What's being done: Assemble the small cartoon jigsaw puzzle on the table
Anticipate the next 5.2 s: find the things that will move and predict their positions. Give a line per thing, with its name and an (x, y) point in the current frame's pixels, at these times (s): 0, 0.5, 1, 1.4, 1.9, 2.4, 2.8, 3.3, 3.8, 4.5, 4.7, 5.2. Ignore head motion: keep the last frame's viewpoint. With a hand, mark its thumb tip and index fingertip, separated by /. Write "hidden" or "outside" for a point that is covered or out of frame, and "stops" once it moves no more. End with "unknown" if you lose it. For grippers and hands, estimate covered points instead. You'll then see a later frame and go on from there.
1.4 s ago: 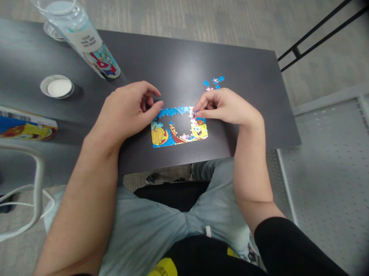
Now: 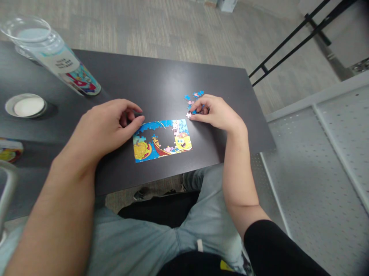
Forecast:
pink jigsaw piece: (189, 115) (187, 117) (172, 137) stops
pink jigsaw piece: hidden hidden hidden hidden hidden (201, 106) (201, 106) (201, 106) (191, 103) (188, 103) (187, 105) (185, 108)
right hand: (190, 119)/(190, 114) (184, 121)/(191, 116) (171, 141)/(172, 135) (169, 139)/(171, 133) (169, 132)/(176, 128) (207, 102)/(209, 102) (209, 113)/(209, 110) (210, 120)/(212, 115) (195, 106)/(194, 103) (192, 107)/(192, 106) (190, 108)/(193, 107) (189, 111)/(188, 111)

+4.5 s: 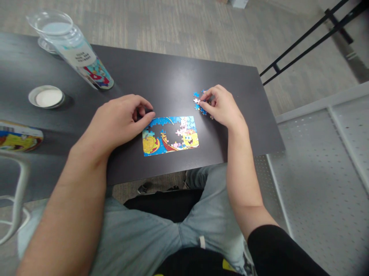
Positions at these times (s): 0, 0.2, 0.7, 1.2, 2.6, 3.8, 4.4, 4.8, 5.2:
pink jigsaw piece: (197, 100) (195, 102) (193, 105) (175, 136) stops
right hand: (200, 104)/(200, 104) (198, 105)/(201, 104) (196, 108)/(196, 108) (174, 133)/(175, 132) (172, 139)/(177, 132) (206, 103)/(206, 99) (197, 112)/(199, 108) (216, 96)/(212, 92) (207, 98)/(202, 91)

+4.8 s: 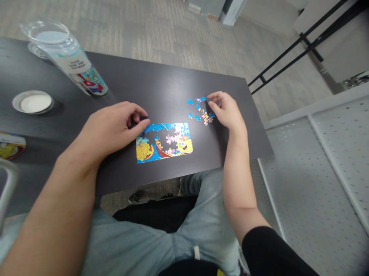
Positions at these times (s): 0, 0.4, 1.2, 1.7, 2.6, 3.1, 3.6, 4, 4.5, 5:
blue and pink jigsaw piece: (199, 100) (199, 100) (198, 106) (198, 106) (197, 107) (196, 107) (183, 115) (166, 134) stops
right hand: (209, 104)/(206, 100) (201, 105)/(196, 99) (200, 109)/(198, 106) (201, 109)/(198, 107) (199, 110)/(197, 108) (198, 110)/(199, 108) (183, 118)/(182, 115) (166, 137)/(171, 133) (168, 135)/(172, 133) (168, 132)/(172, 130)

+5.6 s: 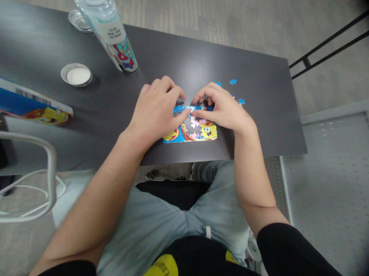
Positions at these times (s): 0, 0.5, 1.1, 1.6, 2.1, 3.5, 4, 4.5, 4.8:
left hand: (185, 108)/(185, 103) (183, 110)/(184, 103) (190, 112)/(189, 106) (191, 116)/(190, 106) (186, 104)/(183, 98) (175, 98)/(171, 95) (166, 75)/(170, 82) (173, 76)/(171, 93) (175, 83)/(170, 94)
right hand: (192, 116)/(193, 106) (191, 116)/(193, 97) (194, 112)/(194, 97) unknown

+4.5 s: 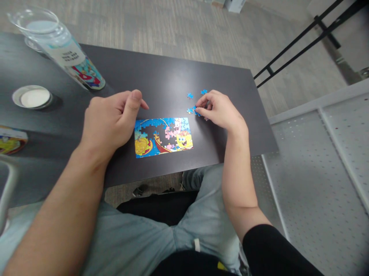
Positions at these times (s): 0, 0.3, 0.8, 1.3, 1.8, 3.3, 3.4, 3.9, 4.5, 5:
blue jigsaw piece with yellow tip: (190, 110) (190, 110) (190, 110) (190, 112) (188, 113) (190, 113) (191, 113) (182, 116) (143, 127) (141, 127)
left hand: (138, 94)/(144, 109) (143, 100)/(142, 109) (145, 104)/(142, 110) (146, 105)/(144, 111) (146, 104)/(144, 111) (145, 106)/(143, 110) (145, 105)/(143, 110) (147, 102)/(145, 111) (132, 116)/(140, 114) (137, 136)/(143, 124)
right hand: (199, 110)/(197, 109) (210, 101)/(206, 100) (197, 111)/(196, 106) (186, 119)/(193, 114) (189, 115)/(191, 114) (191, 116)/(189, 111) (191, 116)/(189, 111) (179, 119)/(179, 115) (141, 132)/(143, 129) (142, 131)/(143, 126)

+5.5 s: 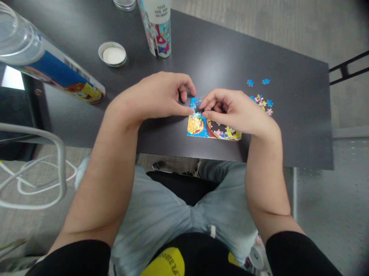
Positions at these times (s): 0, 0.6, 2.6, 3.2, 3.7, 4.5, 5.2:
blue jigsaw piece with yellow tip: (199, 112) (202, 103) (253, 95) hidden hidden hidden hidden
multicolored jigsaw piece: hidden hidden (259, 94) (234, 104) (224, 113) (222, 113) (215, 119)
left hand: (190, 113)/(193, 100) (190, 111)/(193, 99) (195, 93)/(189, 89) stops
right hand: (199, 117)/(200, 112) (203, 108)/(205, 103) (254, 101)/(257, 94) (229, 116)/(227, 104) (222, 123)/(228, 107) (221, 118)/(220, 111) (211, 124)/(216, 120)

